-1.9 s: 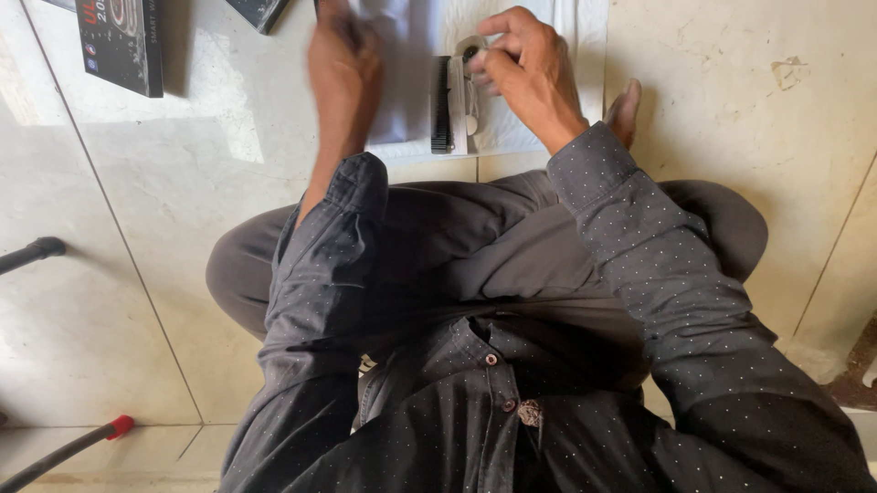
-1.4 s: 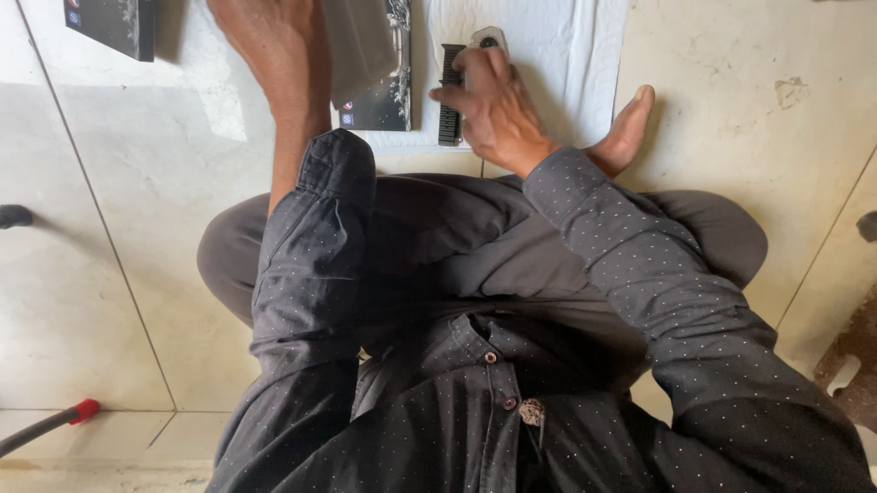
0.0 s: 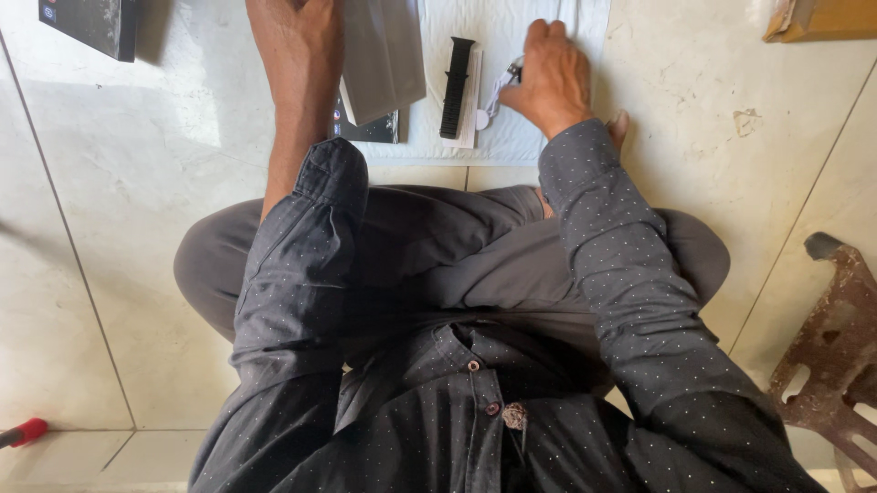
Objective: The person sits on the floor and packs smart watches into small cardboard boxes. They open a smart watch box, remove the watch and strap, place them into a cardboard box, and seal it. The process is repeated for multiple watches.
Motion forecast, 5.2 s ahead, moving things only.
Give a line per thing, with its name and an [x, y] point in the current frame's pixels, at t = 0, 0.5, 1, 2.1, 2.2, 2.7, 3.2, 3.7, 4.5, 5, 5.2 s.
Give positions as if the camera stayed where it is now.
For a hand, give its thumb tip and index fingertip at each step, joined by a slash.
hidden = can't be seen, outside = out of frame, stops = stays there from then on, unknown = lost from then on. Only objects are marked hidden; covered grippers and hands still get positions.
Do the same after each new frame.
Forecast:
white watch box tray: [378, 38] [414, 52] [419, 60] [421, 58] [422, 59] [425, 61] [448, 66] [494, 118] [470, 81] [401, 54] [343, 36]
smart watch body: [518, 67] [524, 18] [515, 22] [537, 32] [541, 36] [551, 43] [561, 20] [502, 37] [448, 11] hidden hidden
left hand: outside/[324, 6] outside [385, 12]/outside [393, 3]/outside [394, 2]/outside [393, 2]/[403, 13] [420, 25]/[423, 15] [477, 106]/[487, 78] [450, 73]/[462, 32] [350, 18]/[352, 18] [297, 8]/[302, 12]
right hand: [510, 93]/[538, 44] [555, 14]/outside outside/[541, 11] outside/[535, 13] outside/[534, 17] outside/[523, 16] outside [513, 4]/outside [510, 53]/[483, 24] [557, 14]/[557, 6] [491, 68]/[497, 51]

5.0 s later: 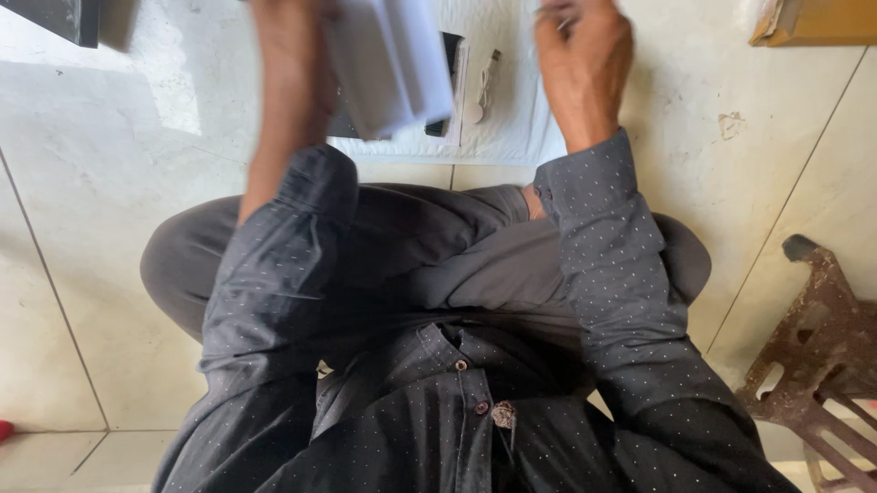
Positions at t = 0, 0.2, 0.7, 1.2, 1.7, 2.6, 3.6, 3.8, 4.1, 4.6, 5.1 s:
white watch box tray: [384, 48] [323, 24] [356, 37] [346, 35] [363, 39] [398, 50] [437, 59] [433, 54] [429, 44] stops
black ribbed watch strap: [445, 85] [445, 85] [438, 85] [471, 32] [476, 30] [486, 37] [446, 33] [451, 44] [446, 42] stops
black watch strap with buckle: hidden hidden hidden hidden hidden [481, 11] [483, 51] [499, 43] [503, 30] [511, 6] [507, 13]
left hand: [332, 6]/[334, 6] outside outside/[288, 0] outside outside/[296, 3] [353, 17]/[350, 27] [402, 38]/[402, 5] [389, 31]/[390, 2] [379, 28]/[385, 4] stops
right hand: [544, 18]/[544, 11] [475, 69]/[481, 51] [429, 96]/[459, 95] [472, 28]/[476, 1] [503, 14]/outside [503, 8]/outside [474, 50]/[475, 36] [491, 48]/[500, 14] [565, 7]/outside [515, 17]/outside [510, 22]/[516, 14]

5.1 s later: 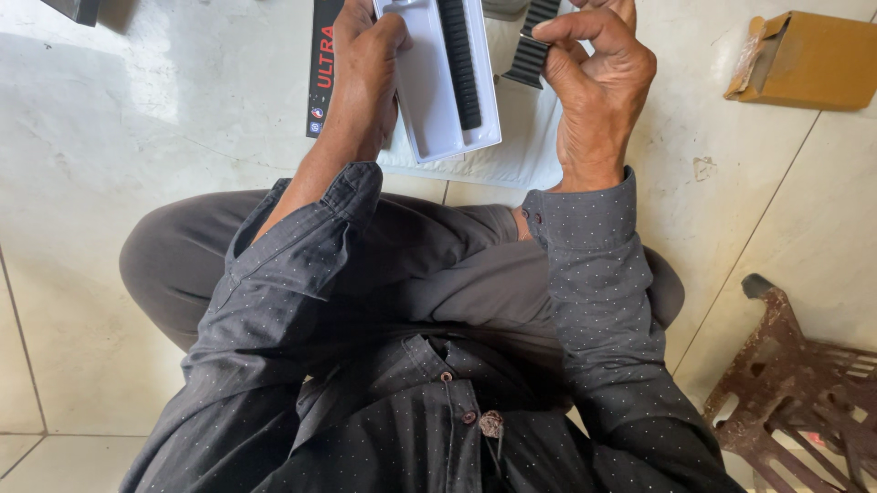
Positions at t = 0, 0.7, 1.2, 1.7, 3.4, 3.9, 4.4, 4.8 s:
white watch box tray: [441, 62] [443, 62] [441, 61] [444, 62] hidden hidden [408, 48] [412, 42]
black ribbed watch strap: [460, 63] [463, 63] [460, 62] [464, 63] hidden hidden [443, 72] [446, 72]
black watch strap with buckle: [533, 41] [537, 44] [545, 23] [521, 33] hidden hidden [425, 31] [427, 24]
white charging cable: [487, 119] [487, 119] [487, 119] [487, 119] [487, 119] [489, 113] [501, 88] [521, 41]
right hand: [533, 50]/[542, 44] [543, 56]/[550, 41] [558, 30]/[565, 6] [535, 45]/[539, 39] [520, 69]/[512, 62] [503, 98]/[494, 96] [527, 87]/[523, 82] [536, 69]/[552, 56]

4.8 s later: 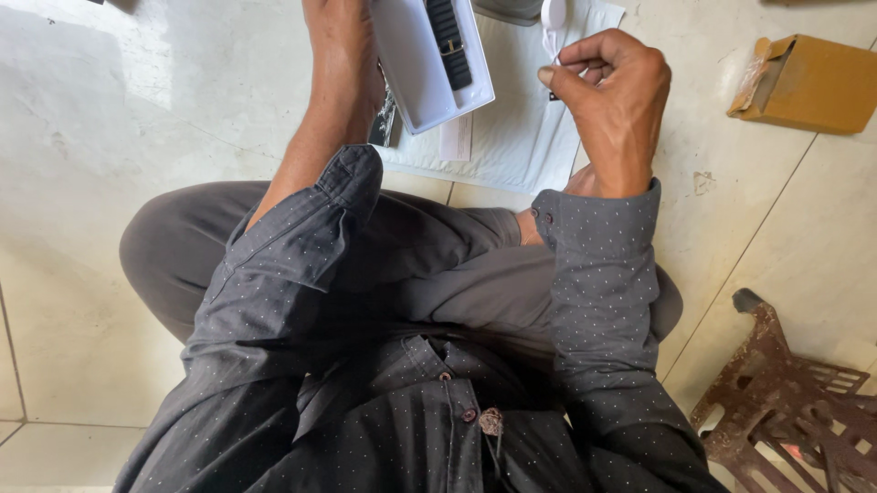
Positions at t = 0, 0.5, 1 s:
white watch box tray: [426, 41] [446, 47] [438, 49]
black ribbed watch strap: [458, 74] [475, 88] [468, 94]
black watch strap with buckle: [443, 25] [464, 33] [456, 34]
white charging cable: [554, 44] [521, 36] [553, 38]
left hand: outside [400, 1]/[397, 14] [396, 4]/[401, 14]
right hand: [547, 78]/[563, 66] [532, 59]/[539, 51] [558, 58]/[541, 57]

